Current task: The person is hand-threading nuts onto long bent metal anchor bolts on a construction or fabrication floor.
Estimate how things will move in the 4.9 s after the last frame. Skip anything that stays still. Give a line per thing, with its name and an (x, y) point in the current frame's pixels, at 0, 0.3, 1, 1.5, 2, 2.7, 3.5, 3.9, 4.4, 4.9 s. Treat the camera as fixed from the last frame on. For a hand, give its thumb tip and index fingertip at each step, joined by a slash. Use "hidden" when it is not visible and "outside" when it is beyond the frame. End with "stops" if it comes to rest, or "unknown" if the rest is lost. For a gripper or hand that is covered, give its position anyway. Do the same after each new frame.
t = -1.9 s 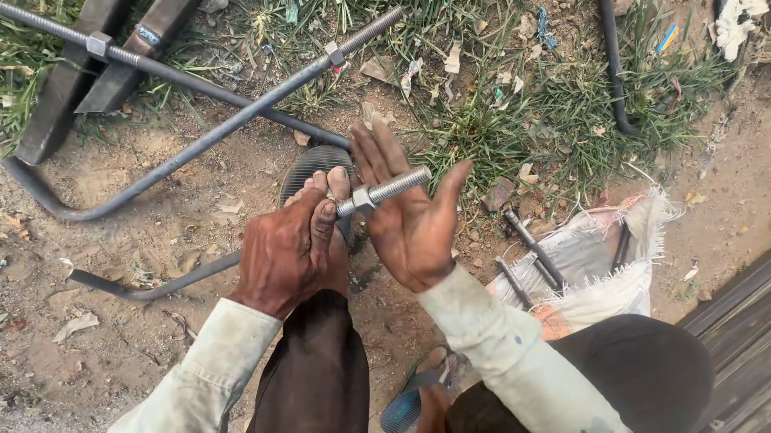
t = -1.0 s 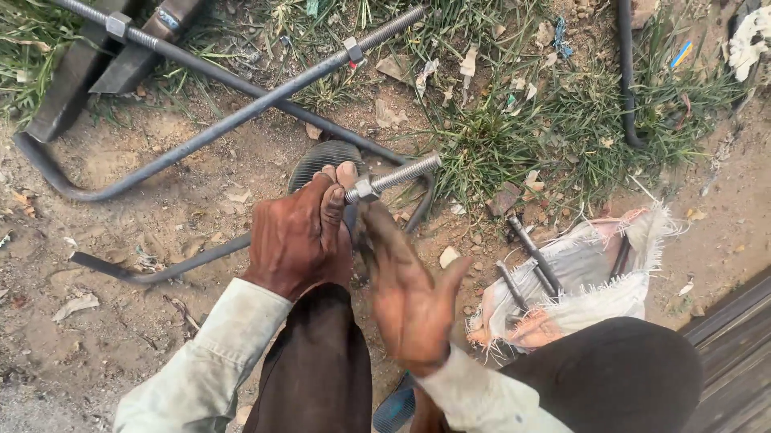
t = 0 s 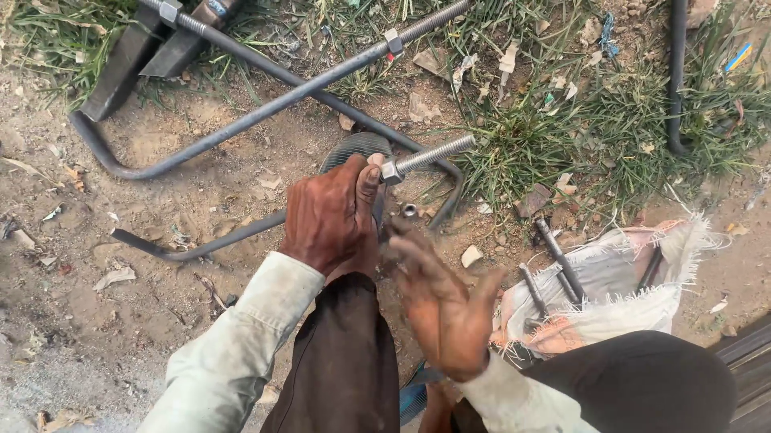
bent metal anchor bolt: (277, 220) (284, 235) (245, 187) (258, 151) stops
bent metal anchor bolt: (677, 70) (677, 70) (677, 70) outside (649, 39) (546, 96) (332, 258) (335, 232) stops
steel hex nut: (392, 172) (399, 197) (402, 157) (370, 117) stops
steel hex nut: (410, 210) (410, 210) (410, 210) (410, 210) (410, 210) (455, 225) (506, 241) (502, 245) (495, 248) (490, 255)
left hand: (377, 169)/(363, 178) (385, 186)/(373, 188) (373, 170)/(378, 156) (319, 132)/(303, 84) (417, 156)/(423, 122) (358, 133)/(350, 147) (348, 258)/(307, 259) (349, 242)/(300, 237) (396, 246)/(370, 233) (396, 252)/(372, 234)
right hand: (507, 285)/(386, 262) (506, 219)/(403, 159) (482, 160)/(467, 157) (671, 100)/(712, 77) (579, 151)/(579, 156) (409, 237)/(410, 207) (510, 255)/(499, 234) (497, 264)/(495, 239) (494, 264)/(500, 234) (490, 259)/(498, 252)

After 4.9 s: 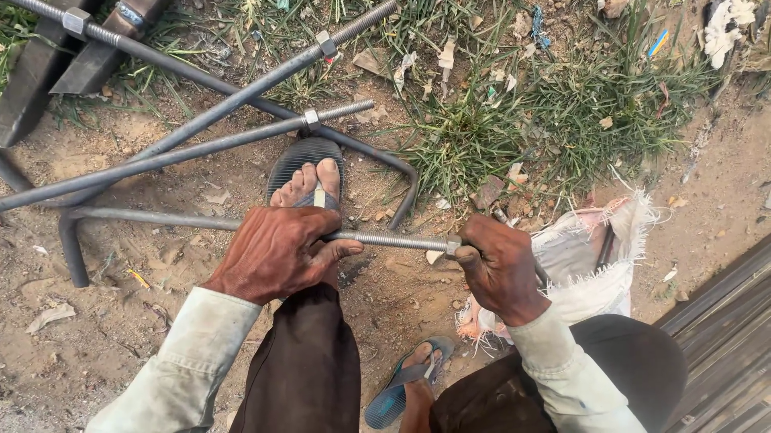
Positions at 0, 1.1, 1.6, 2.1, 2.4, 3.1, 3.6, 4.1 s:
bent metal anchor bolt: (247, 226) (242, 222) (245, 236) (254, 238) (257, 240) (259, 230) (257, 239) (228, 251)
steel hex nut: (453, 247) (451, 255) (440, 257) (435, 256) (429, 260) (421, 217) (405, 173) (362, 154)
left hand: (358, 251)/(334, 235) (359, 261)/(328, 247) (351, 266)/(315, 257) (349, 267)/(316, 259) (349, 271)/(322, 260) (353, 246)/(324, 241) (358, 222)/(329, 223) (322, 193)/(302, 209)
right hand: (452, 250)/(460, 243) (442, 276)/(455, 247) (453, 259)/(444, 248) (450, 264)/(443, 255) (455, 264)/(444, 257) (532, 258)/(408, 219) (532, 237)/(422, 186) (523, 240)/(385, 214)

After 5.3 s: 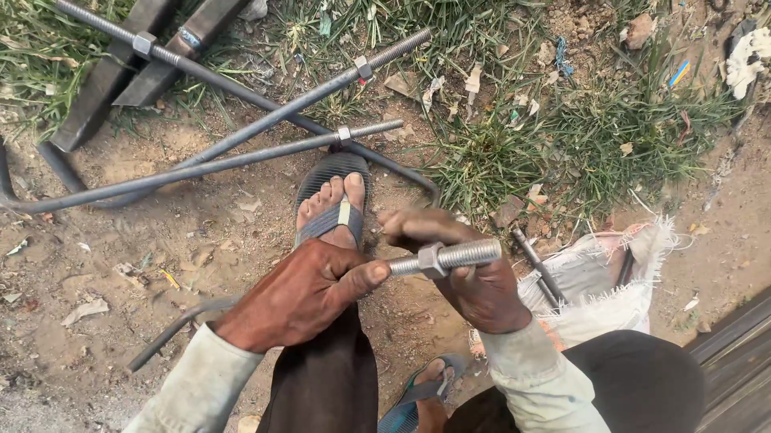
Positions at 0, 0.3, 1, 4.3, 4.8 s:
bent metal anchor bolt: (295, 289) (355, 316) (300, 301) hidden (224, 258)
steel hex nut: (432, 260) (449, 310) (470, 256) (443, 269) hidden
left hand: (379, 260)/(350, 282) (386, 302)/(338, 328) (417, 268)/(380, 290) unknown
right hand: (471, 270)/(418, 216) (457, 336)/(405, 286) (573, 159)/(435, 103) (401, 245)/(365, 224) unknown

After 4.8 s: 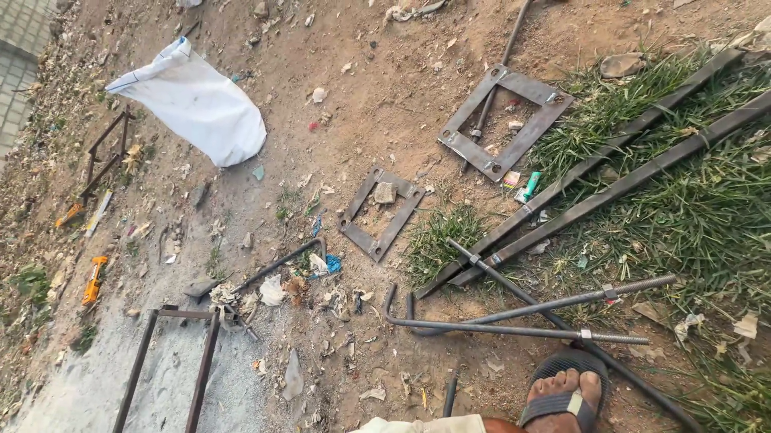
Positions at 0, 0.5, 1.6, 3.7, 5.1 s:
bent metal anchor bolt: (451, 397) (587, 428) outside (479, 404) (482, 388)
left hand: (605, 415)/(582, 383) outside outside outside (584, 405)/(586, 402)

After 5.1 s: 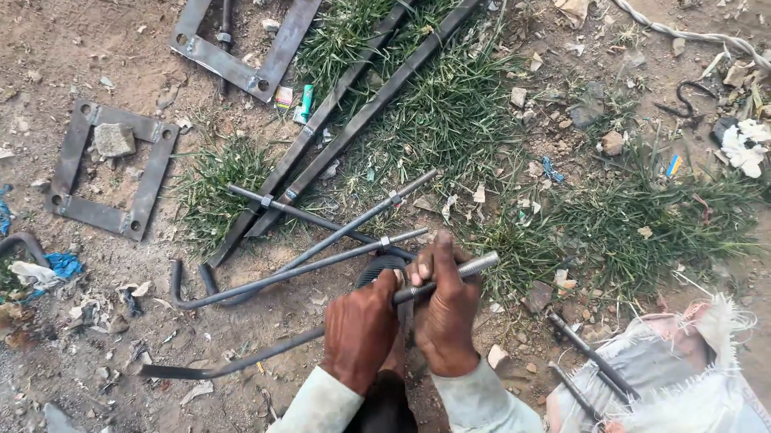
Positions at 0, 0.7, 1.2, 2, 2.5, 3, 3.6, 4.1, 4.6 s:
bent metal anchor bolt: (307, 336) (440, 369) (396, 344) (395, 318) (426, 356) (400, 335) (382, 324) (397, 323) (426, 368)
steel hex nut: hidden hidden (458, 327) hidden hidden hidden (422, 293) (462, 304) hidden
left hand: (395, 300)/(396, 297) (474, 350)/(463, 343) (435, 356)/(412, 350) (442, 315)/(424, 314) (489, 393)/(486, 331) (440, 331)/(428, 328) (427, 332)/(416, 323) (457, 300)/(443, 298) (465, 397)/(457, 397)
right hand: (439, 241)/(431, 270) (517, 370)/(519, 374) (466, 359)/(433, 329) (435, 230)/(440, 259) (485, 348)/(455, 340) (424, 248)/(442, 288) (438, 307)/(406, 273) (479, 309)/(436, 278) (499, 396)/(526, 401)

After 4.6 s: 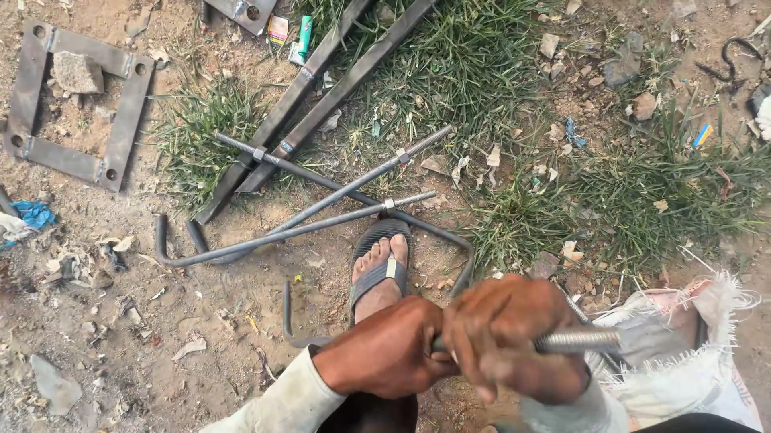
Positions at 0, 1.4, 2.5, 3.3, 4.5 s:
bent metal anchor bolt: (422, 344) (354, 264) (364, 268) (372, 279) (190, 398)
steel hex nut: hidden (447, 208) (457, 220) (471, 239) outside
left hand: (461, 373)/(453, 373) (428, 231)/(414, 236) (434, 234)/(431, 229) (442, 247)/(434, 247) (200, 355)/(221, 374)
right hand: (520, 384)/(538, 384) (572, 255)/(492, 194) (565, 320)/(478, 232) (569, 285)/(492, 232) outside/(460, 400)

